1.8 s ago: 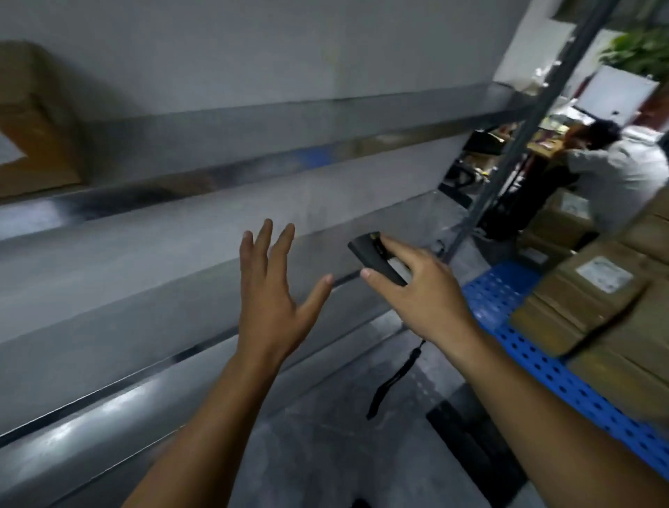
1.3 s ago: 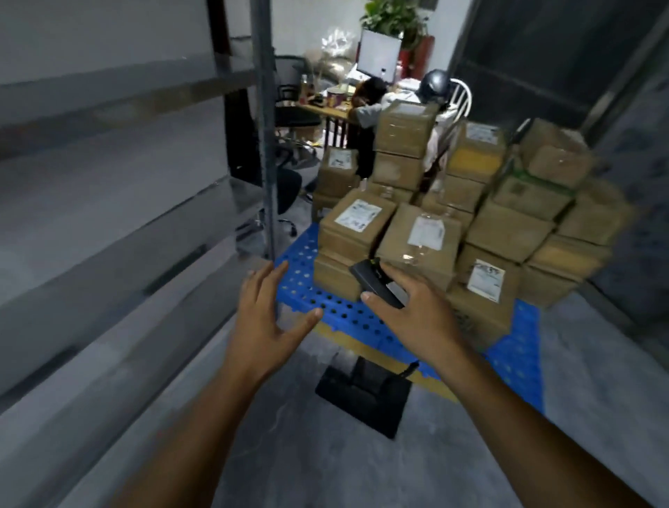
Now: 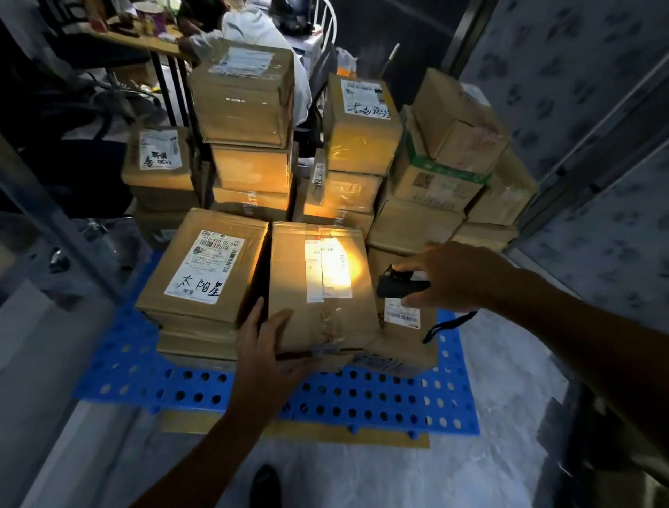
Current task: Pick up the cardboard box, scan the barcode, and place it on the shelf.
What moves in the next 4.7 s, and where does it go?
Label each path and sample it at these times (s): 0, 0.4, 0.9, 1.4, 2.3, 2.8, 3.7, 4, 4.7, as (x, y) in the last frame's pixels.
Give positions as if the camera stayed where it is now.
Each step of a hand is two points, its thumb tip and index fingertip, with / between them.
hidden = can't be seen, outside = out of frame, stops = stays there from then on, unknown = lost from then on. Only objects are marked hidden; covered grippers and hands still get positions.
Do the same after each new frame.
black handheld barcode scanner: (400, 283) (411, 282) (445, 296) (337, 388) hidden hidden hidden (95, 420) (259, 277)
wide cardboard box with red-printed tape: (322, 288) (319, 288) (336, 294) (174, 447) hidden hidden hidden hidden hidden
left hand: (322, 364)/(288, 310) (317, 354)/(291, 315) (392, 400)/(363, 375) outside unknown
right hand: (398, 300)/(391, 259) (413, 298)/(403, 260) (444, 309)/(433, 273) (333, 421)/(315, 344) unknown

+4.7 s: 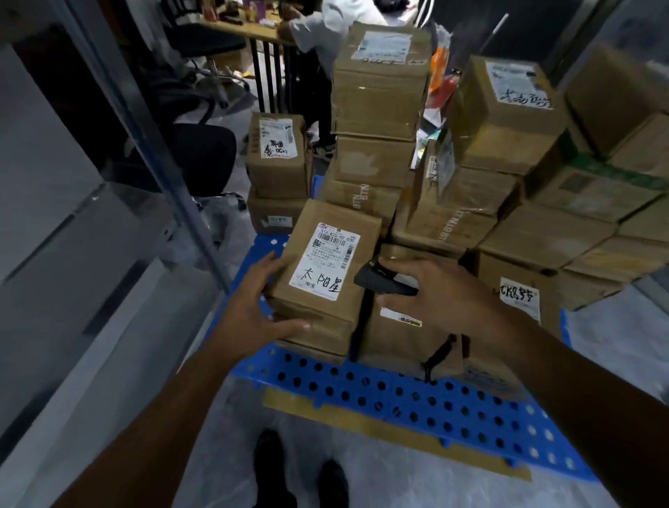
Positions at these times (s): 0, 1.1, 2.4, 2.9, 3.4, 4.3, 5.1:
black handheld barcode scanner: (383, 279) (418, 264) hidden hidden hidden outside (617, 385)
cardboard box with three handwritten Chinese characters: (325, 269) (348, 268) hidden hidden hidden hidden hidden
left hand: (309, 327)/(288, 257) (330, 317)/(320, 269) unknown
right hand: (379, 298)/(380, 255) (414, 281)/(411, 235) unknown

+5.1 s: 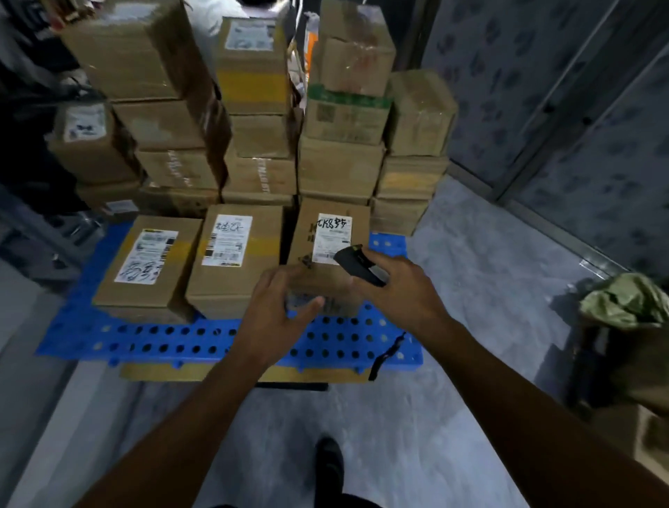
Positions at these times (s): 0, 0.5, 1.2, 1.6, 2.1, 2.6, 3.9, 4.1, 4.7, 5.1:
black handheld barcode scanner: (360, 265) (384, 263) (408, 258) (441, 279) (403, 248) outside hidden hidden outside (151, 260)
cardboard box with black print and CK label: (328, 249) (336, 250) (343, 249) (358, 261) (331, 270) outside hidden hidden hidden hidden
narrow cardboard box with yellow tape: (149, 267) (149, 267) (149, 267) (149, 267) (149, 267) (149, 267) (149, 267) (149, 267) (149, 267) (127, 263)
left hand: (321, 297)/(304, 266) (341, 306)/(324, 272) (353, 310)/(345, 263) (366, 321)/(357, 277) (367, 341)/(310, 292) outside unknown
right hand: (350, 276)/(366, 242) (380, 273)/(379, 247) (406, 269)/(398, 244) (445, 286)/(427, 265) (399, 259)/(389, 227) outside unknown

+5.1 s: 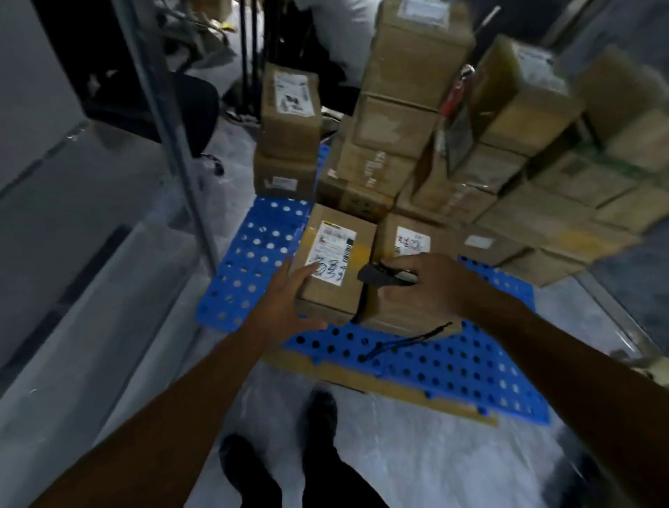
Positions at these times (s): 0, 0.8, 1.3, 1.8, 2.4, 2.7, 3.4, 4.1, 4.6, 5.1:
black handheld barcode scanner: (385, 275) (419, 270) (314, 179) outside hidden hidden (323, 186) (479, 288) (492, 294) (484, 259)
narrow cardboard box with yellow tape: (333, 262) (317, 256) (161, 197) hidden hidden hidden hidden hidden hidden hidden
larger cardboard box with yellow tape: (411, 272) (411, 272) (411, 272) (411, 272) (411, 272) (411, 272) (411, 272) (424, 273) (427, 274) (404, 266)
left hand: (329, 325)/(319, 263) (328, 319)/(310, 272) (251, 327)/(149, 271) unknown
right hand: (379, 288)/(381, 260) (421, 284)/(410, 251) (310, 202)/(295, 141) outside unknown

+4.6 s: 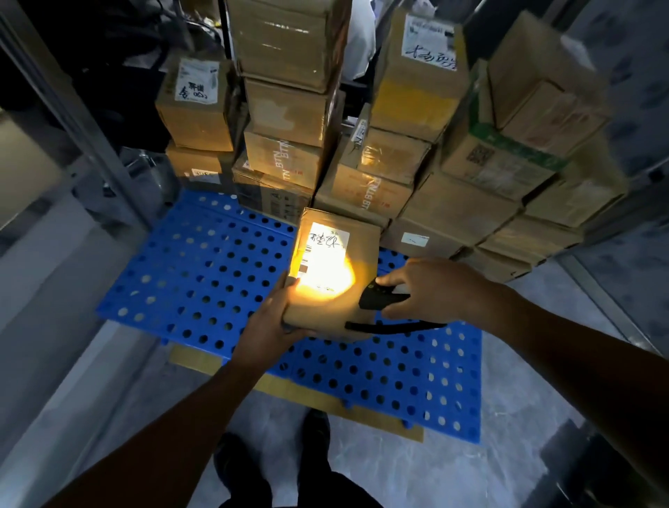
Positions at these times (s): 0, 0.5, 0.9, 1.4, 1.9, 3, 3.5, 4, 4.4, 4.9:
black handheld barcode scanner: (382, 295) (379, 256) (238, 168) outside outside (184, 122) (232, 151) (230, 172) (240, 258) (246, 277)
larger cardboard box with yellow tape: (332, 272) (279, 262) (119, 171) outside outside outside stops
small cardboard box with black handwriting: (199, 101) (199, 101) (199, 101) (199, 101) (199, 101) (199, 101) (194, 90) (142, 142) (173, 260) (173, 274)
left hand: (317, 330)/(297, 278) (283, 332)/(244, 281) (144, 273)/(28, 214) unknown
right hand: (382, 307)/(375, 273) (367, 267)/(370, 241) (227, 170)/(227, 148) outside outside (165, 126)/(180, 104) (211, 158)/(231, 136) (214, 180)/(236, 161) (237, 271)/(235, 238) (244, 289)/(237, 255)

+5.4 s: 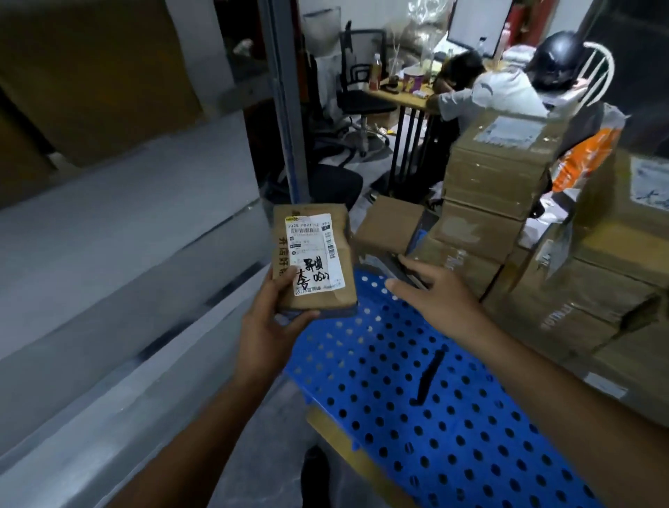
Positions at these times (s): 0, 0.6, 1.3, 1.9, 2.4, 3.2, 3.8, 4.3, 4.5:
black handheld barcode scanner: (403, 271) (342, 103) (310, 82) (350, 124) (420, 233) (464, 377) (431, 402) (423, 380) (385, 387)
small cardboard box with black handwriting: (314, 259) (246, 32) (231, 19) (208, 15) hidden hidden hidden hidden hidden
worn cardboard box with red-marked label: (504, 162) (504, 162) (504, 162) (504, 162) (504, 162) (370, 339) (379, 361) (351, 370) (309, 401)
left hand: (316, 314)/(294, 270) (270, 120)/(227, 58) (285, 110)/(272, 53) (299, 84)/(254, 35) (498, 187)/(493, 139) (355, 382)/(353, 345) (357, 407)/(352, 365) (343, 419)/(326, 379) (314, 460)/(281, 422)
right hand: (387, 279)/(396, 252) (342, 116)/(341, 85) (304, 76)/(300, 68) (342, 131)/(344, 112) (408, 237)/(412, 224) (452, 388)/(463, 356) (429, 417)/(427, 374) (410, 391)/(422, 357) (370, 402)/(381, 362)

